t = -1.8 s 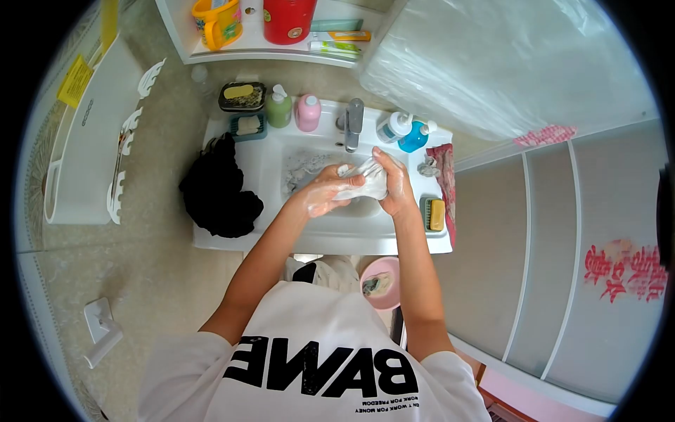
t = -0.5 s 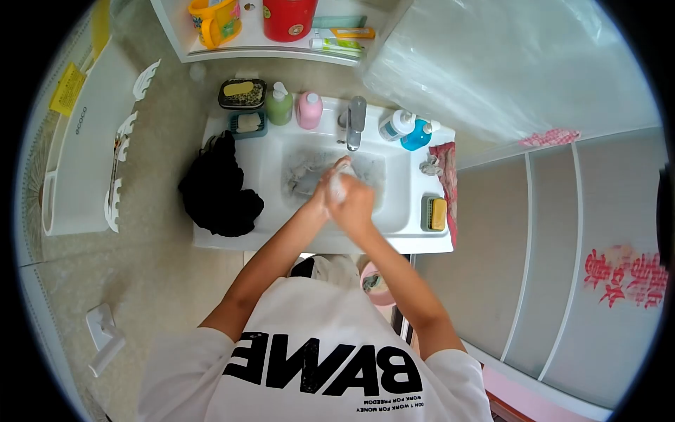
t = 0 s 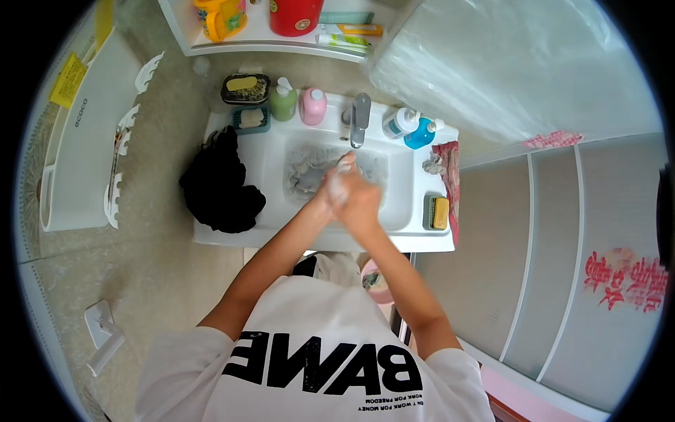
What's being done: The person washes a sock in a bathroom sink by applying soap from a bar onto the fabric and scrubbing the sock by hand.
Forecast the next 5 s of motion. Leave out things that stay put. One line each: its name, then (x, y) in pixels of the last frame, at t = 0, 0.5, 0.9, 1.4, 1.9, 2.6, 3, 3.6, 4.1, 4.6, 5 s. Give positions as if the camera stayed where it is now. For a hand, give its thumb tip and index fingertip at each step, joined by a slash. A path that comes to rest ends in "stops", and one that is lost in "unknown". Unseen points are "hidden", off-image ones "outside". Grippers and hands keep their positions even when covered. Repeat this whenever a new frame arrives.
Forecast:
white sock with dark stripe: (340, 181) (368, 171) (361, 179) (357, 171) (344, 171) (368, 177) (350, 171) (366, 179) (345, 178) (337, 181) (354, 185)
left hand: (348, 152)/(362, 158) (354, 143)/(370, 158) (361, 159)/(364, 171) (335, 141)/(344, 141) (343, 163)/(360, 161) (356, 164)/(357, 167) (357, 140)/(364, 160) (356, 163)/(357, 173) (347, 158)/(357, 161) (350, 153)/(358, 161) (362, 159)/(368, 168)
right hand: (339, 174)/(344, 175) (389, 141)/(377, 149) (350, 169)/(356, 170) (377, 167)/(371, 171) (336, 191)/(340, 188) (394, 166)/(388, 162) (346, 177)/(351, 178) (385, 146)/(376, 148) (340, 178)/(348, 180) (338, 183)/(347, 181) (366, 161)/(370, 170)

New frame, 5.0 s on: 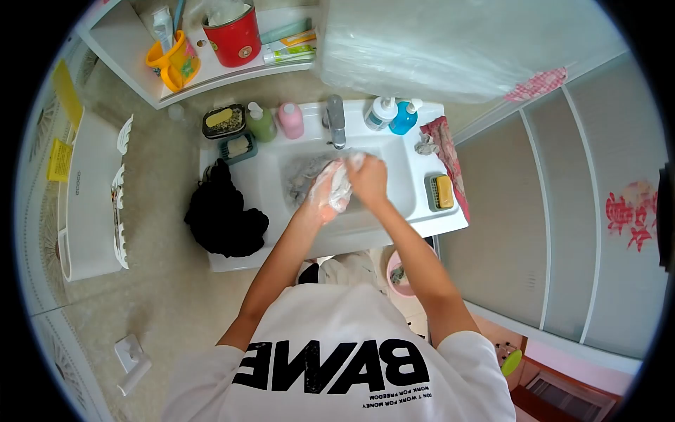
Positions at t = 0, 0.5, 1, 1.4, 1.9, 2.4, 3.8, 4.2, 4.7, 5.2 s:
white sock with dark stripe: (340, 185) (325, 182) (325, 181) (358, 174) (342, 184) (352, 177) (338, 195) (325, 178) (337, 179) (317, 172)
left hand: (339, 159)/(347, 165) (328, 163)/(345, 167) (332, 160)/(338, 165) (341, 167)/(347, 175) (335, 156)/(347, 165) (344, 167)/(348, 167) (331, 157)/(347, 158) (322, 158)/(338, 159) (334, 151)/(343, 152) (323, 146)/(334, 153)
right hand: (345, 159)/(353, 166) (323, 188)/(327, 187) (325, 172)/(333, 182) (382, 130)/(368, 142) (345, 153)/(351, 162) (370, 156)/(366, 157) (331, 172)/(335, 176) (317, 185)/(322, 186) (340, 156)/(341, 161) (311, 188)/(317, 187)

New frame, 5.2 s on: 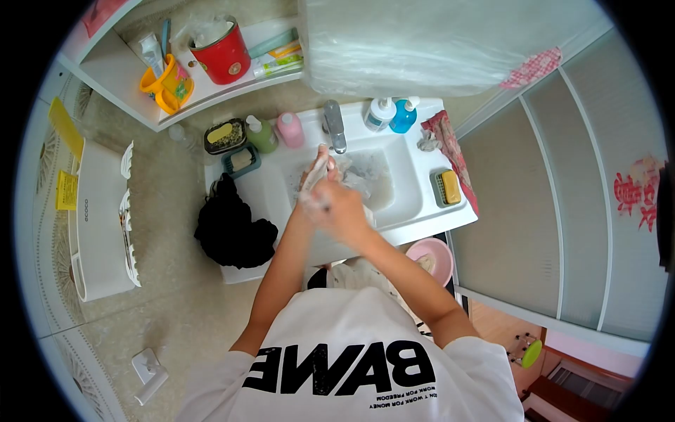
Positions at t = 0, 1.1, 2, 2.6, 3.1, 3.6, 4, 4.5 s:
white sock with dark stripe: (317, 179) (328, 196) (327, 187) (322, 196) (339, 190) (316, 186) (336, 191) (329, 193)
left hand: (321, 153)/(333, 159) (312, 153)/(322, 167) (322, 162)/(337, 168) (319, 161)/(329, 173) (322, 159)/(334, 167) (316, 164)/(326, 166) (326, 160)/(336, 166) (313, 164)/(323, 176)
right hand: (312, 196)/(318, 195) (325, 177)/(324, 176) (329, 176)/(335, 175) (318, 207)/(319, 198) (339, 157)/(339, 159) (320, 194)/(324, 187) (331, 175)/(335, 175) (329, 183)/(333, 186)

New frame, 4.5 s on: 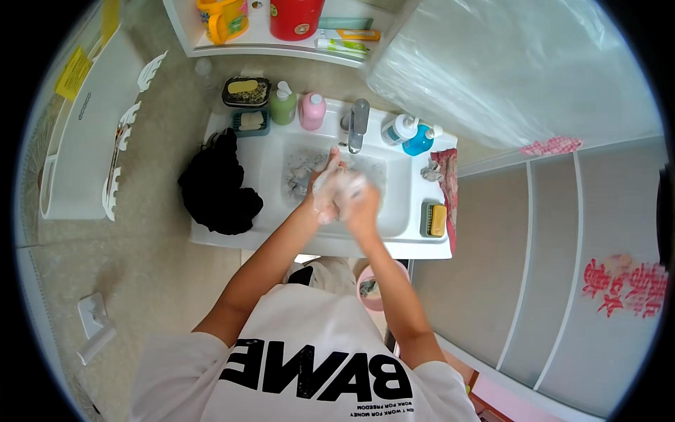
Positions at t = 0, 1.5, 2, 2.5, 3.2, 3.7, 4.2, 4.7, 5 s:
white sock with dark stripe: (340, 188) (345, 184) (341, 191) (340, 199) (370, 186) (349, 187) (328, 185) (330, 189) (341, 194)
left hand: (334, 154)/(339, 169) (330, 160)/(350, 171) (329, 149)/(339, 167) (348, 166)/(354, 172) (364, 216)/(360, 212) (340, 163)/(350, 180) (338, 150)/(342, 160) (345, 162)/(351, 173) (349, 155)/(353, 165)
right hand: (346, 179)/(347, 183) (345, 199)/(351, 185) (338, 188)/(338, 190) (352, 173)/(352, 185) (395, 163)/(389, 161) (370, 162)/(360, 160) (342, 178)/(334, 181) (328, 181)/(334, 185) (344, 171)/(346, 170)

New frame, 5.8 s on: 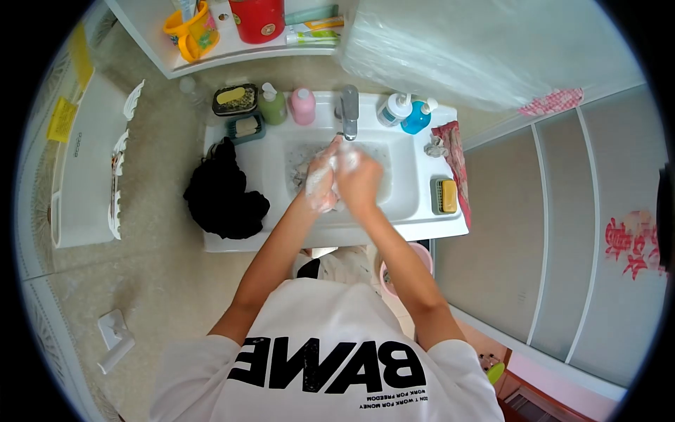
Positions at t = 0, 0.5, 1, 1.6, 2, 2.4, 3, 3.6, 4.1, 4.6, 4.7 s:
white sock with dark stripe: (335, 169) (342, 173) (336, 181) (332, 170) (347, 176) (364, 164) (332, 172) (336, 170) (336, 175) (333, 169) (344, 178)
left hand: (337, 137)/(350, 146) (326, 135)/(335, 150) (336, 144)/(348, 156) (338, 136)/(349, 146) (333, 140)/(346, 150) (328, 136)/(351, 140) (328, 141)/(344, 146) (332, 147)/(351, 155) (345, 136)/(355, 156) (323, 152)/(340, 153) (332, 143)/(347, 145)
right hand: (336, 158)/(339, 158) (362, 141)/(354, 153) (343, 154)/(349, 159) (327, 171)/(330, 167) (364, 138)/(362, 143) (359, 153)/(355, 150) (328, 161)/(334, 165) (332, 160)/(336, 161) (329, 179)/(336, 175) (330, 165)/(334, 162) (349, 145)/(353, 144)

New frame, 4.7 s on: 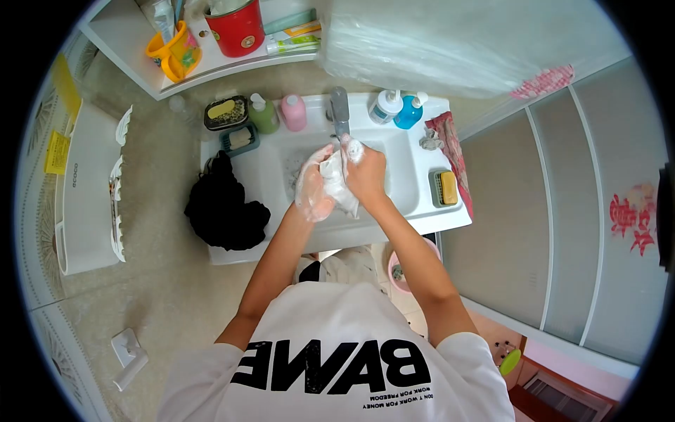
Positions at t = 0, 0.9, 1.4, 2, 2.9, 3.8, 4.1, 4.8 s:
white sock with dark stripe: (339, 180) (343, 181) (343, 174) (341, 175) (342, 162) (328, 177) (334, 178) (359, 162)
left hand: (323, 148)/(338, 147) (329, 141)/(337, 153) (325, 139)/(341, 144) (325, 139)/(335, 146) (323, 137)/(335, 138) (326, 152)/(342, 153) (319, 167)/(334, 159) (354, 183)/(357, 178)
right hand: (340, 147)/(345, 146) (346, 153)/(348, 152) (340, 164)/(342, 155) (354, 140)/(350, 141) (363, 138)/(360, 147) (320, 183)/(329, 176) (318, 188)/(326, 181) (374, 134)/(370, 126)

